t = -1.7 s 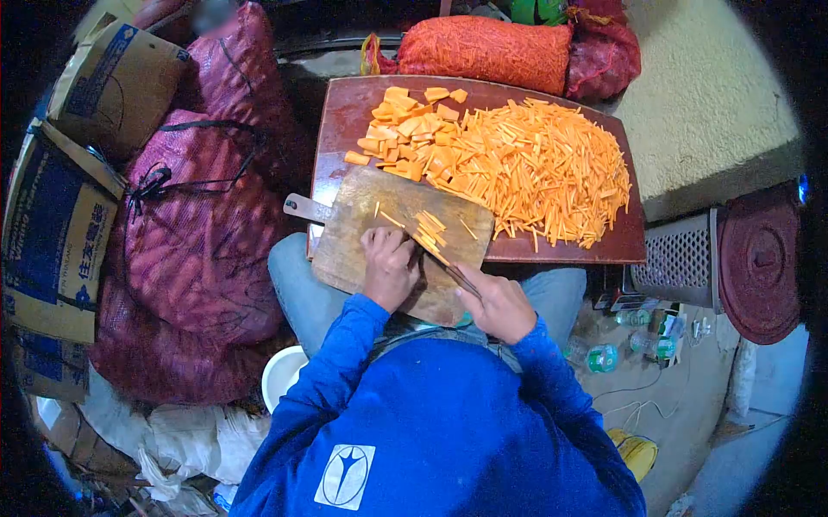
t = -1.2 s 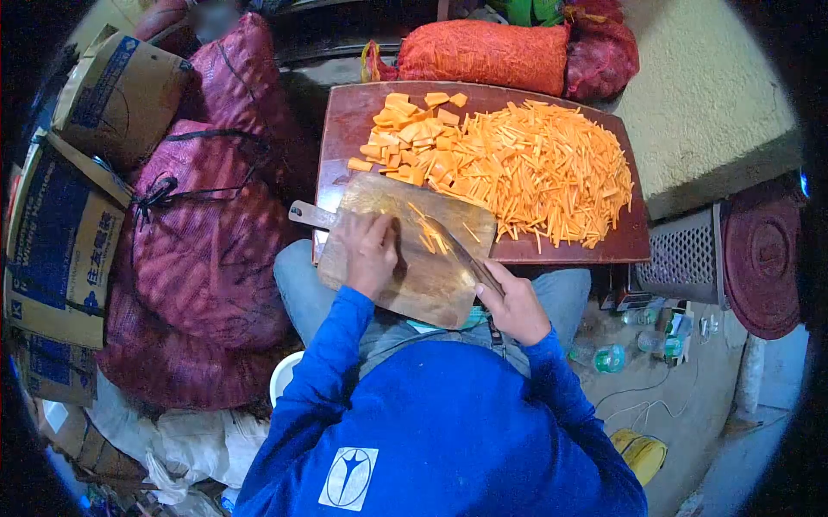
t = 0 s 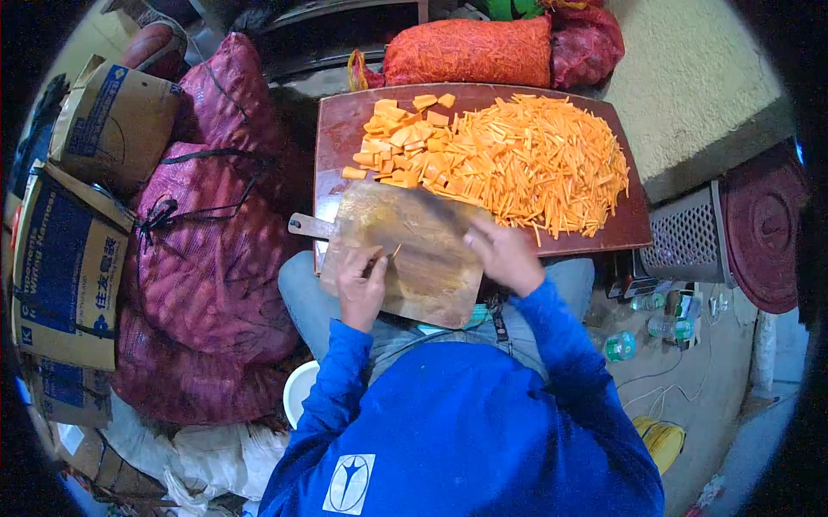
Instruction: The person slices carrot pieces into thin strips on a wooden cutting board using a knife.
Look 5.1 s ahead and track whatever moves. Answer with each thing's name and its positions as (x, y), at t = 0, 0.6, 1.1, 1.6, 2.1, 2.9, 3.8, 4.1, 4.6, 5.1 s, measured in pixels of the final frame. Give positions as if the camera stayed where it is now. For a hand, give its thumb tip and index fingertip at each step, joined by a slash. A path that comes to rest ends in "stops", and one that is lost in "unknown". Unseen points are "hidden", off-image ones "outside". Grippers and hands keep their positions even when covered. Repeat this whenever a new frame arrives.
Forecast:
cleaver knife with wooden handle: (450, 221) (400, 265) (494, 204) (461, 232) (470, 247) (516, 253) (506, 204) (509, 188) (524, 174) (525, 197)
large heap of carrot strips: (543, 163) (543, 163) (543, 163) (543, 163) (543, 163) (543, 163) (553, 157) (551, 149) stops
left hand: (381, 262)/(379, 250) (373, 250)/(371, 241) (410, 269)/(408, 261) (425, 271)/(422, 263) (477, 281)/(469, 247) (480, 287)/(488, 254) (464, 177)/(470, 139) (467, 160)/(473, 129) (467, 167)/(471, 138) (520, 178)/(512, 139)
right hand: (468, 239)/(466, 219) (429, 289)/(422, 268) (512, 230)/(514, 205) (486, 258)/(482, 243) (504, 274)/(500, 255) (544, 281)/(548, 261) (536, 222)/(549, 215) (538, 205)/(550, 198) (558, 194)/(564, 196) (549, 224)/(554, 213)

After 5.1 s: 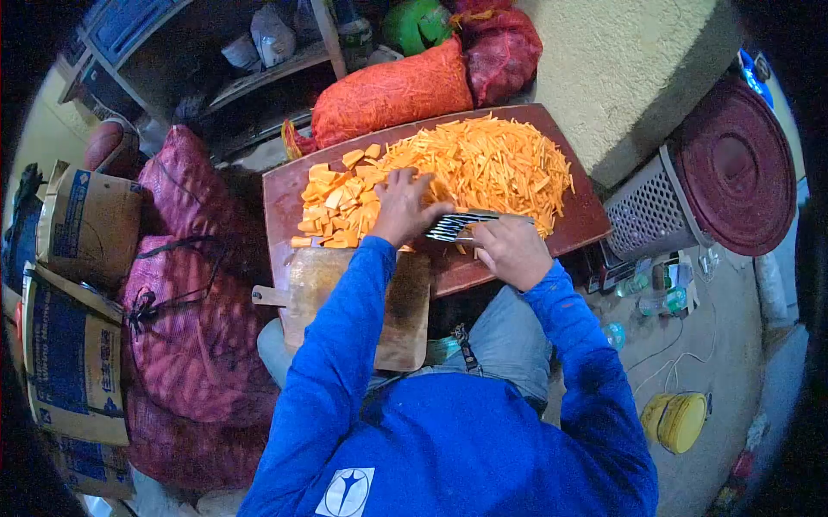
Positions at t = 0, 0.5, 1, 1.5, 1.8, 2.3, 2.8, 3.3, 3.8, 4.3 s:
cleaver knife with wooden handle: (463, 226) (457, 225) (405, 300) (410, 309) (410, 300) (381, 284) (388, 286) stops
stack of carrot slices: hidden hidden hidden (337, 206) (341, 257) (359, 309) stops
left hand: (448, 211)/(432, 175) (394, 198)/(389, 173) (337, 206)/(334, 185) (340, 209)/(335, 193) (339, 257)/(331, 252) (356, 309)/(348, 298) stops
right hand: (480, 250)/(482, 238) (486, 254)/(489, 242) (427, 326)/(430, 304) (425, 339)/(425, 320) (427, 333)/(425, 313) (402, 324)/(393, 293) (440, 490)/(472, 487) (452, 440)/(476, 410) (421, 472)/(438, 412) (533, 513)/(542, 418)

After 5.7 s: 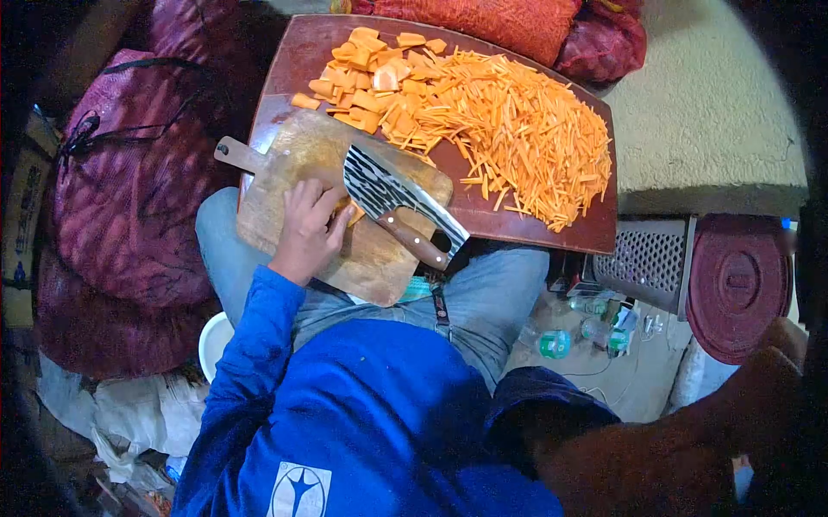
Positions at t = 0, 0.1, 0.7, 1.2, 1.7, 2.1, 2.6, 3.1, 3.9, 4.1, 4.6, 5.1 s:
cleaver knife with wooden handle: (392, 196) (392, 196) (392, 196) (392, 196) (395, 197) (384, 225) (369, 200) (366, 205) (358, 212) (352, 206) (354, 209) (384, 211)
stack of carrot slices: (352, 212) (352, 212) (352, 212) (348, 212) (357, 204) (367, 201) (361, 191) (360, 192) (360, 197) stops
left hand: (346, 212)/(343, 195) (345, 212)/(343, 195) (347, 211)/(343, 193) (350, 224)/(344, 197) (357, 226)/(351, 207) (366, 225)/(369, 202) (358, 232)/(369, 204) (352, 229)/(363, 206) (351, 232)/(355, 211) stops

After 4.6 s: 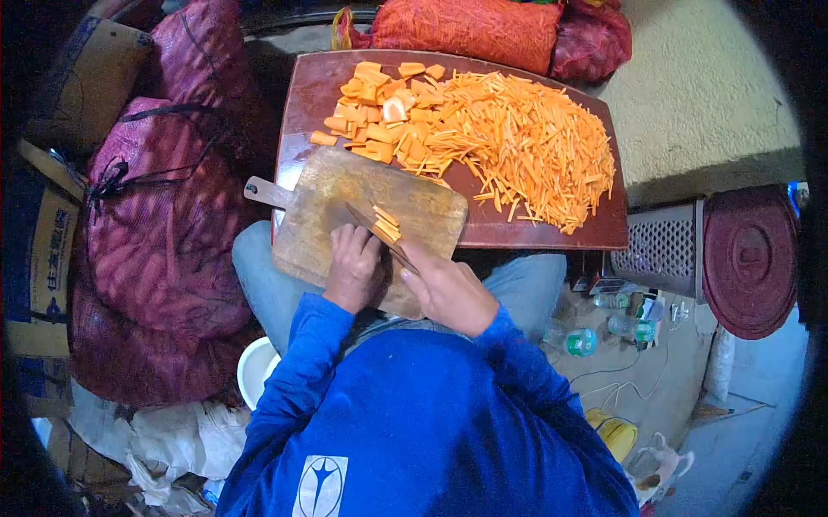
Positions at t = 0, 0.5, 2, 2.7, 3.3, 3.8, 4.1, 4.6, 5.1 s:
cleaver knife with wooden handle: (380, 234) (407, 235) (425, 198) stops
small carrot bit: hidden hidden hidden (585, 179) (552, 276) hidden hidden hidden hidden
right hand: (406, 277)/(404, 242) (426, 274)/(427, 241) (583, 152)/(590, 145) (585, 158)/(580, 164) (570, 282)/(535, 275) (623, 496)/outside (474, 306)/(432, 296) (427, 273)/(428, 231) (419, 261)/(420, 224)

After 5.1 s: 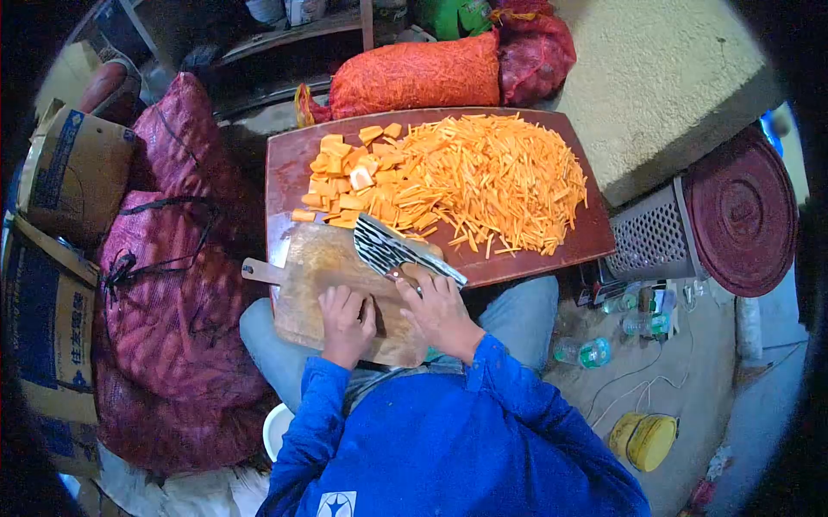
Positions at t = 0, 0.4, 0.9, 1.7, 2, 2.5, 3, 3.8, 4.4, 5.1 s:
cleaver knife with wooden handle: (400, 252) (400, 252) (400, 252) (396, 256) (397, 255) (396, 256) (396, 282) (384, 285) (372, 277) (378, 286)
stack of carrot slices: hidden hidden (361, 178) (360, 169) (362, 176) (360, 280) (378, 277) stops
left hand: (366, 301)/(363, 300) (368, 302)/(365, 302) (369, 303)/(366, 300) (362, 186)/(363, 168) (366, 191)/(364, 161) (364, 287)/(352, 267) (381, 299)/(377, 282) (375, 303)/(374, 286) (377, 299)/(377, 281) (370, 305)/(371, 285)
right hand: (405, 313)/(399, 279) (405, 313)/(400, 278) (405, 313)/(401, 278) (395, 299)/(396, 284) (396, 297)/(398, 283) (410, 301)/(397, 270) (422, 318)/(420, 290) (411, 321)/(406, 290) (397, 309)/(391, 280) (406, 324)/(401, 292)

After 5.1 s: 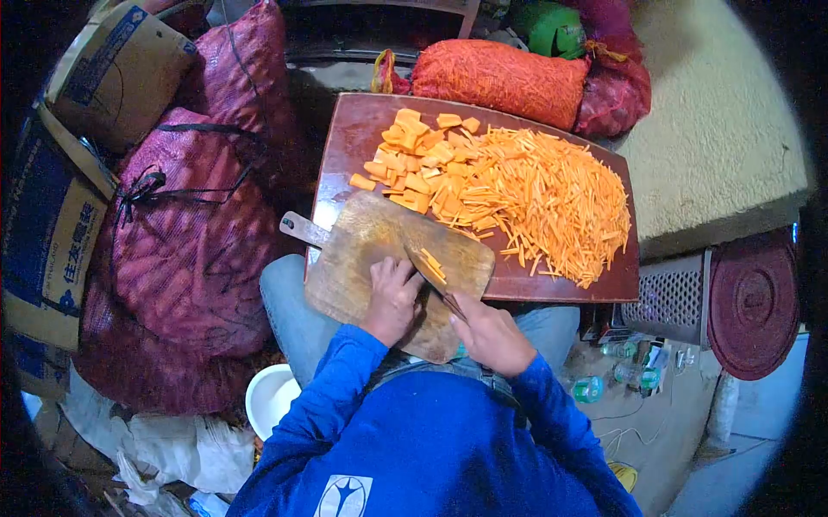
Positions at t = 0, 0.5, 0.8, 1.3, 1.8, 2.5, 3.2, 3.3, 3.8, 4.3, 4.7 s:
cleaver knife with wooden handle: (431, 277) (428, 275) (430, 285) (425, 282) (421, 275) (493, 241) (471, 266) (465, 264) (464, 264) (460, 262) (471, 267)
stack of carrot slices: hidden hidden hidden hidden hidden hidden hidden hidden (447, 197) (410, 234) (417, 259)
left hand: (414, 293)/(422, 274) (412, 298)/(421, 275) (410, 297)/(417, 276) (412, 296)/(414, 282) (412, 296)/(416, 279) (414, 280)/(413, 278) (420, 256)/(418, 251) (433, 231)/(431, 225) (444, 203)/(445, 190) (398, 229)/(401, 217) (398, 263)/(407, 249)
right hand: (451, 322)/(453, 289) (447, 317)/(447, 291) (448, 326)/(448, 298) (446, 318)/(445, 293) (440, 308)/(438, 282) (506, 272)/(509, 251) (485, 300)/(489, 285) (475, 302)/(485, 287) (473, 308)/(481, 292) (472, 308)/(479, 286) (481, 300)/(482, 282)

